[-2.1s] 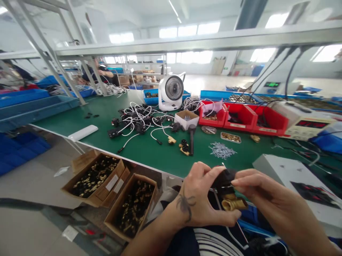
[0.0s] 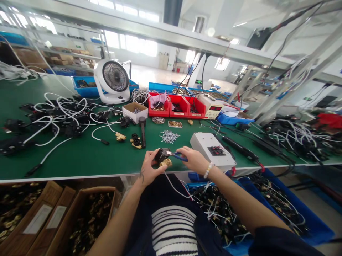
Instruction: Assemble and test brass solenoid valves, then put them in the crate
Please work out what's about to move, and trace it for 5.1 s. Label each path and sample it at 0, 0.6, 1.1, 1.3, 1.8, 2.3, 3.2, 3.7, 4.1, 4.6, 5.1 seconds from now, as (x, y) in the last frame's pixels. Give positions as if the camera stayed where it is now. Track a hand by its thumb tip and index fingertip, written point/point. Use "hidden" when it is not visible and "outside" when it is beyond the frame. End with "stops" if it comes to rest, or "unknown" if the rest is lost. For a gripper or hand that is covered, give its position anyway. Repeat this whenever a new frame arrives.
blue-handled pliers: (176, 155) (214, 133) (177, 157) (200, 138) (202, 142) (177, 155) (195, 140) (177, 155) (180, 150) (177, 154) (176, 158)
left hand: (166, 164)/(161, 149) (166, 165)/(161, 149) (166, 165)/(162, 149) (166, 165)/(163, 149) (166, 165)/(163, 149) (166, 166)/(163, 149) (167, 166)/(164, 149) (167, 166)/(164, 150) (167, 167)/(164, 150) (170, 164)/(163, 155) (172, 166)/(166, 160)
right hand: (182, 152)/(178, 148) (194, 138)/(191, 132) (183, 149)/(180, 146) (190, 142)/(185, 138) (191, 142)/(186, 136) (182, 151)/(178, 149) (187, 144)/(183, 139) (184, 152)/(178, 150) (184, 151)/(178, 148) (174, 165)/(168, 151) (172, 168)/(166, 156)

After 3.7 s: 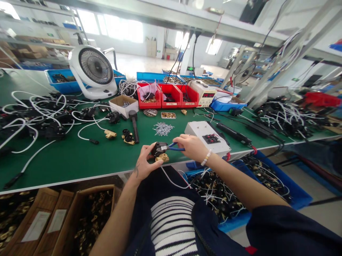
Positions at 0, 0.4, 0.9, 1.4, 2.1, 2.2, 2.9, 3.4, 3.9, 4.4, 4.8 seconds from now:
blue-handled pliers: (173, 147) (175, 142) (172, 146) (172, 150) (196, 137) (180, 145) (181, 144) (176, 146) (190, 138) (175, 150) (176, 148)
left hand: (163, 159)/(158, 143) (163, 160)/(158, 143) (165, 157)/(158, 148) (167, 159)/(161, 153) (166, 158)/(159, 153) stops
right hand: (179, 143)/(173, 142) (179, 142)/(173, 139) (169, 157)/(163, 144) (167, 161)/(161, 149) (188, 138)/(184, 135) (185, 143)/(180, 140) (184, 143)/(179, 139) (183, 144)/(177, 142) (185, 140)/(179, 137) (183, 146)/(177, 144) (184, 145)/(177, 143)

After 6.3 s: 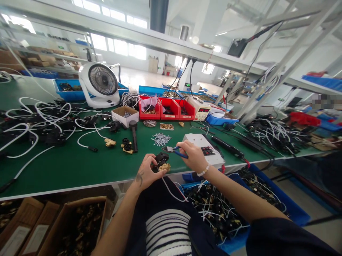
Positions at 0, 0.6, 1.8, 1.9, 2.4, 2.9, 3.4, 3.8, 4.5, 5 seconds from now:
brass valve with black actuator housing and white cable: (162, 162) (163, 162) (180, 167) (179, 168) (173, 166) (145, 165) (147, 163) (151, 159) stops
blue-handled pliers: (177, 151) (174, 155) hidden hidden hidden (171, 159) (171, 162) (180, 150) (165, 160) (173, 151)
left hand: (165, 170)/(156, 167) (164, 170)/(156, 167) (173, 177)/(176, 174) (172, 176)/(176, 174) (168, 176)/(164, 163) (153, 173)/(142, 154) (153, 170)/(138, 153) (150, 169)/(149, 158) stops
right hand: (180, 154)/(173, 150) (180, 156)/(173, 153) (185, 174)/(181, 149) (185, 174)/(181, 151) (178, 166)/(176, 154) (166, 164)/(169, 152) (173, 176)/(174, 161) (181, 154)/(176, 148) (171, 159)/(164, 156) (173, 154)/(167, 150)

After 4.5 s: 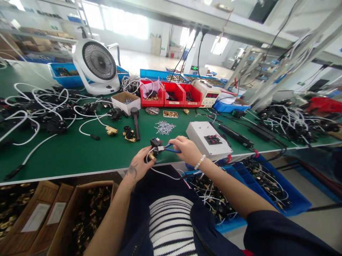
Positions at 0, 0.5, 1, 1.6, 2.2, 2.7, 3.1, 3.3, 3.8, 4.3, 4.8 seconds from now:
brass valve with black actuator housing and white cable: (156, 148) (156, 147) (156, 147) (156, 146) (159, 146) (168, 146) (166, 147) (160, 146) (171, 148) (171, 152) (168, 154)
blue-handled pliers: (169, 148) (178, 138) (169, 150) (168, 151) (187, 143) (197, 159) (188, 165) (191, 143) (192, 145) (194, 148) (196, 152)
left hand: (155, 157)/(154, 146) (155, 157)/(153, 146) (154, 157)/(154, 146) (154, 158)/(154, 146) (164, 142)/(158, 142) (159, 138)/(167, 137) (156, 140)/(164, 137) (153, 139)/(158, 137) (157, 142)/(155, 130) (175, 158)/(159, 134) (154, 145)/(154, 131)
right hand: (175, 146)/(168, 144) (177, 141)/(171, 137) (175, 149)/(170, 146) (175, 150)/(169, 147) (181, 148)/(180, 147) (189, 160)/(187, 155) (187, 158)/(185, 154) (179, 149)/(181, 144) (175, 148)/(172, 130) (181, 155)/(174, 138) (194, 123)/(195, 118)

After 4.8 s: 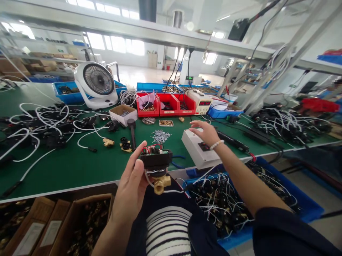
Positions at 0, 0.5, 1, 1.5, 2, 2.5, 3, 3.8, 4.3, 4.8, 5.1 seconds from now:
brass valve with black actuator housing and white cable: (157, 164) (161, 171) (158, 173) (162, 179) (165, 184) (160, 178) (155, 165) (153, 165) (153, 167) (146, 171) (146, 169)
left hand: (142, 156)/(144, 142) (139, 158)/(149, 144) (153, 170)/(144, 146) (177, 190)/(152, 155) (182, 192)/(155, 160) (166, 178)/(149, 156) (146, 160)/(151, 152) (141, 160)/(148, 150) (142, 159)/(155, 158) (134, 161)/(150, 160) (133, 162)/(148, 159)
right hand: (185, 132)/(187, 127) (190, 134)/(190, 134) stops

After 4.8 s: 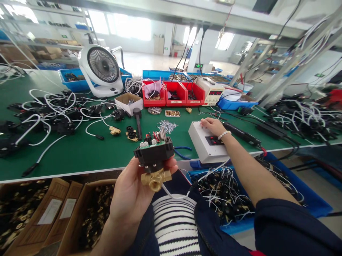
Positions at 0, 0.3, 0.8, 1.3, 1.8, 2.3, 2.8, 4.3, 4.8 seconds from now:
brass valve with black actuator housing and white cable: (154, 159) (154, 157) (133, 163) (128, 164) (129, 168) (128, 169) (128, 168) (151, 151) (146, 146)
left hand: (142, 149)/(159, 148) (141, 149)/(157, 147) (143, 153)/(151, 150) (143, 153)/(147, 148) (142, 156)/(148, 151) (143, 155)/(147, 151) (141, 156)/(148, 151) (127, 143)/(142, 130) (135, 140)/(144, 135)

